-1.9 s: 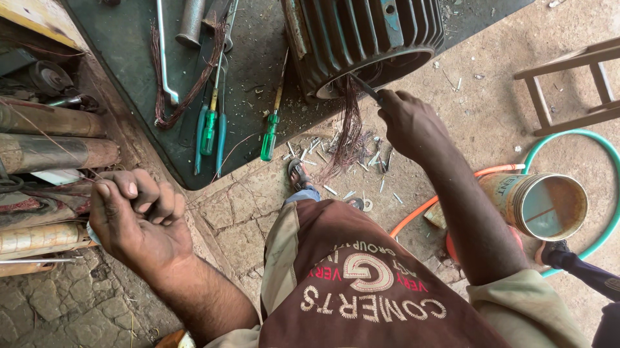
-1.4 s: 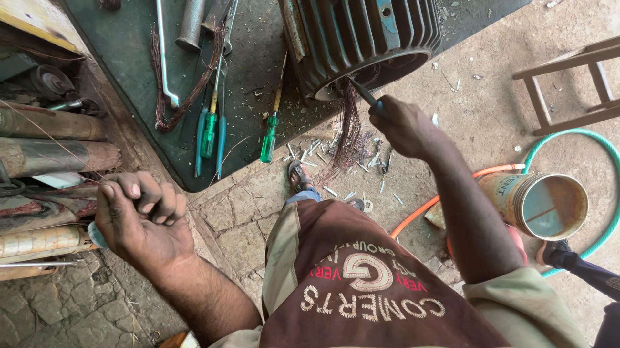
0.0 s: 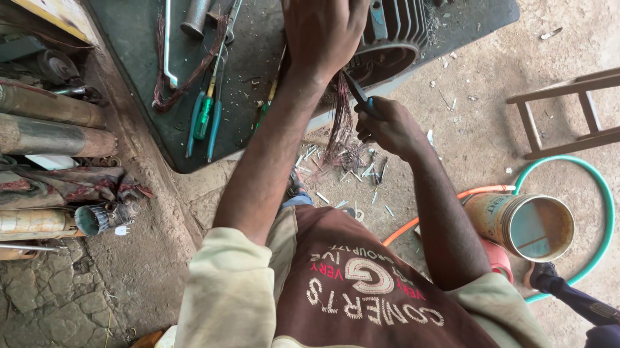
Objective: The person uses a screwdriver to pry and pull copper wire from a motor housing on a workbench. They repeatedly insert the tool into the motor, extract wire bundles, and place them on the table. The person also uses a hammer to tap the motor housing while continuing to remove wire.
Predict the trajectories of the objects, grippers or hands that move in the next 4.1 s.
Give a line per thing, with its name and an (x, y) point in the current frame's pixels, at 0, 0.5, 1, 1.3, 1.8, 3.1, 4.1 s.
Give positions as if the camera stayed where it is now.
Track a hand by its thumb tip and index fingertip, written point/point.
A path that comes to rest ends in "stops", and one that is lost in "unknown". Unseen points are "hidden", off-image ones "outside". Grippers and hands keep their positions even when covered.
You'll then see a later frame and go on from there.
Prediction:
blue-handled long-nose pliers: (367, 104) (358, 110) (446, 220) (420, 202) (346, 190) (376, 106) (387, 219)
bunch of thin copper wire strands: hidden hidden hidden (375, 90) hidden (149, 93) (367, 157)
right hand: (361, 111)/(360, 115) (355, 119)/(354, 128) (429, 220)/(425, 209) (401, 203)/(400, 190) (345, 202)/(341, 182) (372, 116)/(372, 119) (381, 234)/(382, 209)

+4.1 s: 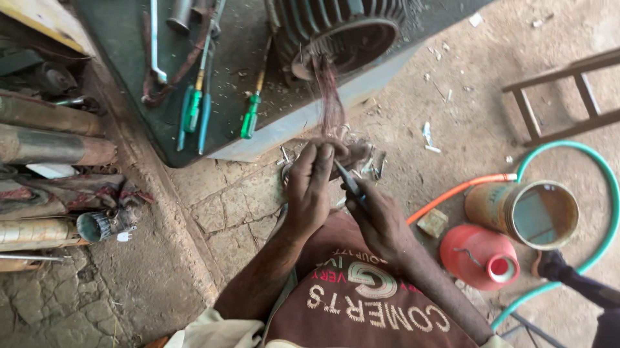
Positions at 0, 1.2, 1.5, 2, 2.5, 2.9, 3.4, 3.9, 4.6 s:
blue-handled long-nose pliers: (356, 189) (344, 82) (346, 85) (374, 140) (360, 177) (349, 166) (343, 88) (347, 92) (354, 182)
bunch of thin copper wire strands: (323, 121) (206, 88) (209, 88) (223, 82) (319, 99) (242, 97) (242, 92) (239, 90) (311, 107)
left hand: (327, 149)/(344, 156) (214, 113)/(231, 125) (215, 114)/(234, 126) (233, 111)/(250, 124) (319, 130)/(339, 137) (257, 123)/(274, 133) (251, 120)/(264, 129) (246, 116)/(261, 127) (314, 132)/(332, 140)
right hand: (351, 204)/(350, 180) (345, 98)/(350, 94) (346, 98)/(350, 98) (368, 149)/(367, 145) (364, 193)/(364, 171) (354, 178)/(349, 169) (345, 102)/(351, 98) (347, 109)/(350, 108) (354, 196)/(351, 174)

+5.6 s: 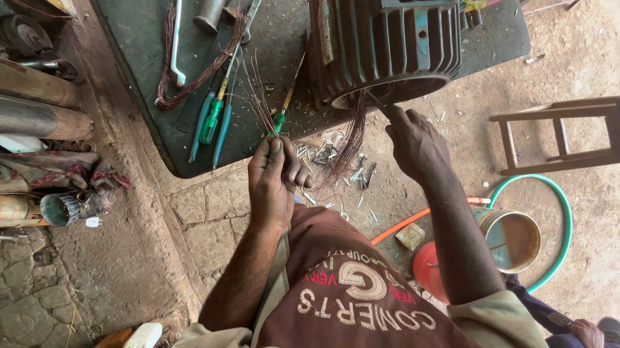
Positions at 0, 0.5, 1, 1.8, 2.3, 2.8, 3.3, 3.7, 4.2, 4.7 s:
blue-handled long-nose pliers: (387, 113) (413, 196) (375, 216) (399, 115) (396, 105) (399, 104) (382, 104) (410, 200) (394, 226) (401, 138)
bunch of thin copper wire strands: (266, 114) (308, 118) (352, 141) (275, 108) (273, 106) (274, 107) (274, 106) (323, 113) (371, 169) (295, 123)
left hand: (275, 142)/(292, 152) (315, 144)/(330, 155) (351, 175)/(372, 173) (283, 134)/(303, 135) (280, 131)/(299, 132) (280, 133)/(300, 134) (281, 136)/(299, 141) (324, 142)/(333, 149) (375, 196)/(390, 197) (310, 152)/(321, 155)
right hand: (389, 127)/(389, 110) (406, 210)/(406, 194) (374, 231)/(375, 205) (399, 135)/(399, 123) (395, 119)/(394, 100) (407, 120)/(395, 94) (382, 125)/(384, 119) (400, 211)/(399, 198) (394, 242)/(394, 218) (399, 154)/(400, 141)

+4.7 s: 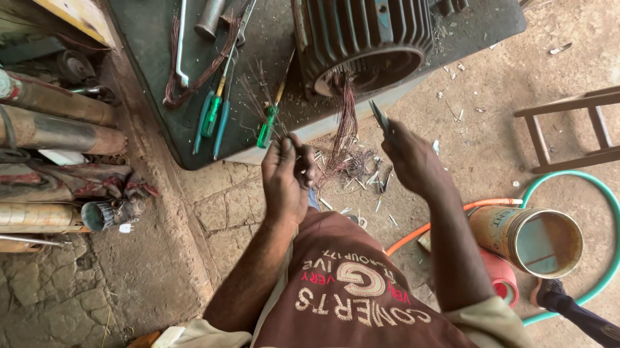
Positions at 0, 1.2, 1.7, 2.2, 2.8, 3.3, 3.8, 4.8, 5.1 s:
blue-handled long-nose pliers: (386, 128) (363, 108) (369, 112) (368, 112) (369, 113) (377, 109) (371, 112) (364, 104) (378, 157)
bunch of thin copper wire strands: (274, 116) (265, 99) (256, 101) (263, 97) (261, 98) (260, 98) (260, 99) (261, 102) (277, 110)
left hand: (290, 143)/(301, 144) (280, 127)/(292, 130) (270, 127)/(283, 129) (275, 124)/(287, 127) (273, 125)/(285, 129) (272, 124)/(285, 128) (271, 126)/(284, 130) (275, 131)/(288, 134) (286, 137)/(299, 141)
right hand: (384, 144)/(385, 131) (364, 121)/(368, 114) (369, 126)/(373, 123) (366, 123)/(367, 124) (367, 122)/(364, 119) (371, 117)/(369, 117) (371, 113)/(363, 111) (361, 110)/(357, 114) (377, 166)/(376, 167)

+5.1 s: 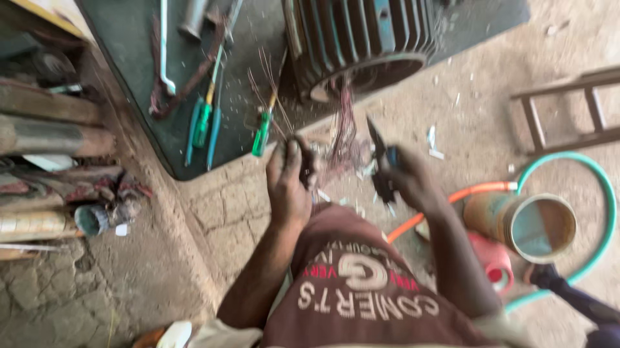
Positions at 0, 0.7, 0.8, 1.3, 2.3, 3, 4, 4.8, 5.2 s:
blue-handled long-nose pliers: (385, 158) (360, 201) (360, 202) (387, 96) (375, 125) (364, 215) (400, 149) (420, 188) (381, 205)
bunch of thin copper wire strands: (282, 116) (325, 139) (293, 132) (281, 113) (272, 106) (312, 129) (257, 113) (295, 116) (340, 132)
left hand: (292, 144)/(306, 147) (323, 167)/(340, 169) (305, 158)/(321, 162) (291, 143)/(306, 147) (285, 138)/(301, 138) (320, 163)/(340, 165) (275, 143)/(290, 146) (308, 148)/(325, 149) (337, 163)/(361, 158)
right hand: (385, 168)/(383, 168) (363, 220)/(365, 207) (365, 219)/(367, 208) (381, 106)/(374, 81) (381, 142)/(382, 137) (366, 232)/(364, 209) (396, 169)/(394, 161) (414, 203)/(415, 198) (384, 223)/(383, 202)

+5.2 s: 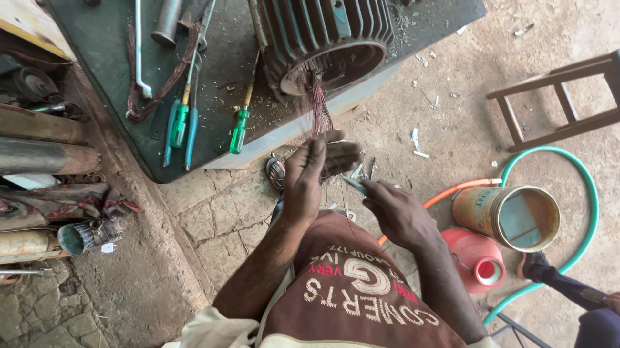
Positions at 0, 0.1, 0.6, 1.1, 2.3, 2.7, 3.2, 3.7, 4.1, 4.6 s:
blue-handled long-nose pliers: (364, 189) (355, 192) (350, 98) (348, 97) (367, 181) (360, 183) (361, 176) (343, 110) (337, 96) (336, 102)
bunch of thin copper wire strands: (315, 114) (284, 112) (234, 111) (236, 110) (296, 95) (307, 103) (297, 112) (288, 113) (287, 111) (284, 110)
left hand: (314, 144)/(338, 139) (301, 140)/(322, 141) (257, 132)/(274, 144) (257, 129)/(276, 140) (308, 118)/(319, 119) (319, 124)/(337, 124) (311, 139)/(323, 149) (302, 138)/(315, 148) (303, 138)/(314, 150) (302, 136)/(315, 145)
right hand: (369, 206)/(366, 186) (360, 205)/(354, 183) (352, 117)/(356, 108) (350, 111)/(351, 103) (365, 197)/(367, 177) (361, 196)/(362, 176) (364, 191)/(363, 183) (343, 118)/(345, 116) (339, 110)/(337, 101) (337, 117)/(340, 114)

